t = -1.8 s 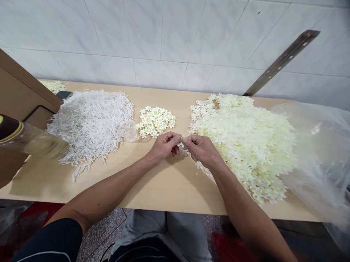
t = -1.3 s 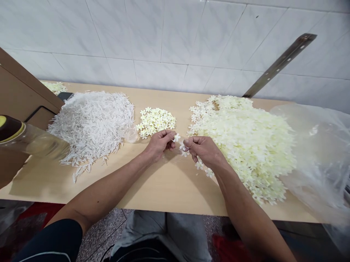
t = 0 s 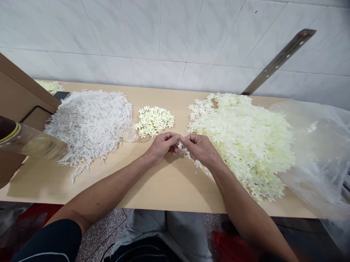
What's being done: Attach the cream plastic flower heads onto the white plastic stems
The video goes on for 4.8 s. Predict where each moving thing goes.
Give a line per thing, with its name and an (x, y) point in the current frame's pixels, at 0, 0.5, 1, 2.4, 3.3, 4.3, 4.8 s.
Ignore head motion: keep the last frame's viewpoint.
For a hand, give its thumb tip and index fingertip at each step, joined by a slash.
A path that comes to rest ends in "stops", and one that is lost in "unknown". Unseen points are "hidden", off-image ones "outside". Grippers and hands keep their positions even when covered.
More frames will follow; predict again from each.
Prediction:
left hand: (182, 136)/(180, 141) (181, 135)/(178, 140) (177, 132)/(174, 135) (180, 134)/(178, 140) (180, 137)/(178, 133) (182, 138)/(178, 140) (183, 139)/(179, 144)
right hand: (181, 140)/(185, 147) (185, 137)/(190, 147) (187, 142)/(191, 149) (184, 136)/(187, 146) (189, 135)/(189, 142) (194, 140)/(195, 147) (197, 143)/(200, 147)

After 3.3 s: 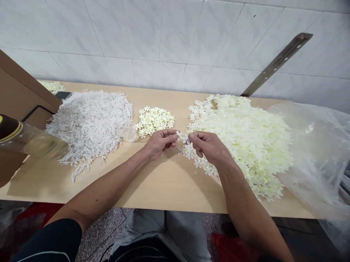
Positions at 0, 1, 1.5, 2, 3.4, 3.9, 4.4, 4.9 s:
small cream plastic flower: (180, 135) (181, 139) (181, 140) (183, 144) (161, 137) stops
left hand: (180, 137)/(179, 133) (182, 138)/(178, 140) (183, 139)/(179, 144) (186, 142)/(180, 147) (201, 180)/(193, 178) (204, 184)/(192, 184) (202, 183)/(189, 183) (204, 187)/(193, 182)
right hand: (189, 135)/(189, 143) (194, 140)/(194, 147) (197, 143)/(200, 147) (204, 137)/(206, 144) (208, 131)/(209, 134) (192, 136)/(192, 140) (177, 121)/(178, 126) (149, 103)/(149, 104)

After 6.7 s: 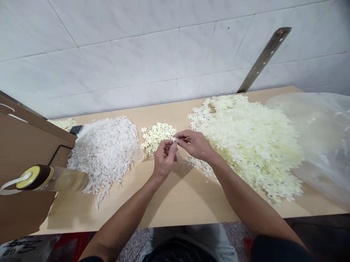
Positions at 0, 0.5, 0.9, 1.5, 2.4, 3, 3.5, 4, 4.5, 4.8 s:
cream plastic flower head: (174, 140) (177, 148) (178, 148) (175, 148) stops
left hand: (176, 145)/(175, 145) (176, 144)/(176, 152) (175, 145)/(173, 154) (173, 144)/(171, 152) (172, 143)/(172, 150) (172, 143)/(172, 150) (173, 144)/(172, 151) (172, 143)/(172, 151) (175, 145)/(176, 148) (173, 144)/(175, 151)
right hand: (177, 140)/(175, 140) (178, 148)/(173, 147) (177, 151)/(172, 143) (175, 149)/(176, 152) (175, 150)/(171, 140) (175, 150)/(177, 151) (177, 147)/(178, 148) (176, 148)/(174, 139) (178, 147)/(178, 147) (176, 150)/(172, 140)

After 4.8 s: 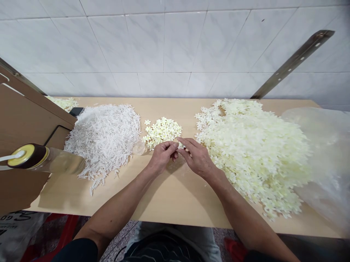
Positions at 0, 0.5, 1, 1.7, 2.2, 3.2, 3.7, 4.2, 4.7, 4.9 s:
left hand: (179, 143)/(179, 150) (180, 143)/(179, 151) (180, 145)/(182, 153) (178, 142)/(176, 150) (180, 144)/(177, 151) (178, 143)/(179, 150) (179, 144)/(178, 150) (181, 144)/(183, 150) (182, 147)/(183, 152) (184, 148)/(185, 154)
right hand: (181, 149)/(178, 138) (181, 149)/(177, 145) (182, 147)/(178, 142) (182, 149)/(176, 140) (184, 147)/(178, 143) (182, 148)/(177, 143) (181, 149)/(176, 141) (191, 142)/(187, 140) (198, 134)/(195, 141) (195, 136)/(191, 140)

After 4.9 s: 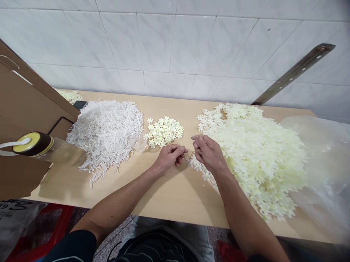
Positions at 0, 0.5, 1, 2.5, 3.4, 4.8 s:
small cream plastic flower: hidden hidden hidden (184, 148) (185, 156) (189, 155)
thin whitish flower petal layer: hidden hidden hidden (207, 150) (194, 152) (190, 153)
right hand: (198, 136)/(194, 140) (195, 140)/(190, 142) (200, 134)/(198, 135) (210, 152)/(207, 147) (198, 150)/(197, 148) (193, 152)/(190, 155)

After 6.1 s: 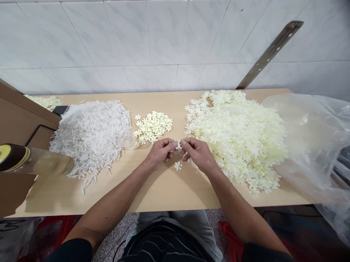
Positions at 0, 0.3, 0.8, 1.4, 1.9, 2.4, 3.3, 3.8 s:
small cream plastic flower: (178, 146) (182, 149) (185, 153) (184, 154) (184, 156) (183, 154) stops
thin whitish flower petal layer: (179, 145) (183, 147) (185, 151) (185, 149) (185, 149) (185, 147) (182, 144) (182, 145)
left hand: (178, 142)/(176, 147) (180, 144)/(179, 148) (184, 149)/(181, 154) (184, 149)/(181, 152) (183, 150)/(181, 152) (182, 149)/(180, 150) stops
right hand: (182, 141)/(180, 145) (187, 143)/(186, 149) (190, 147)/(189, 154) (187, 150)/(184, 153) (187, 150)/(186, 152) (184, 149)/(186, 150) stops

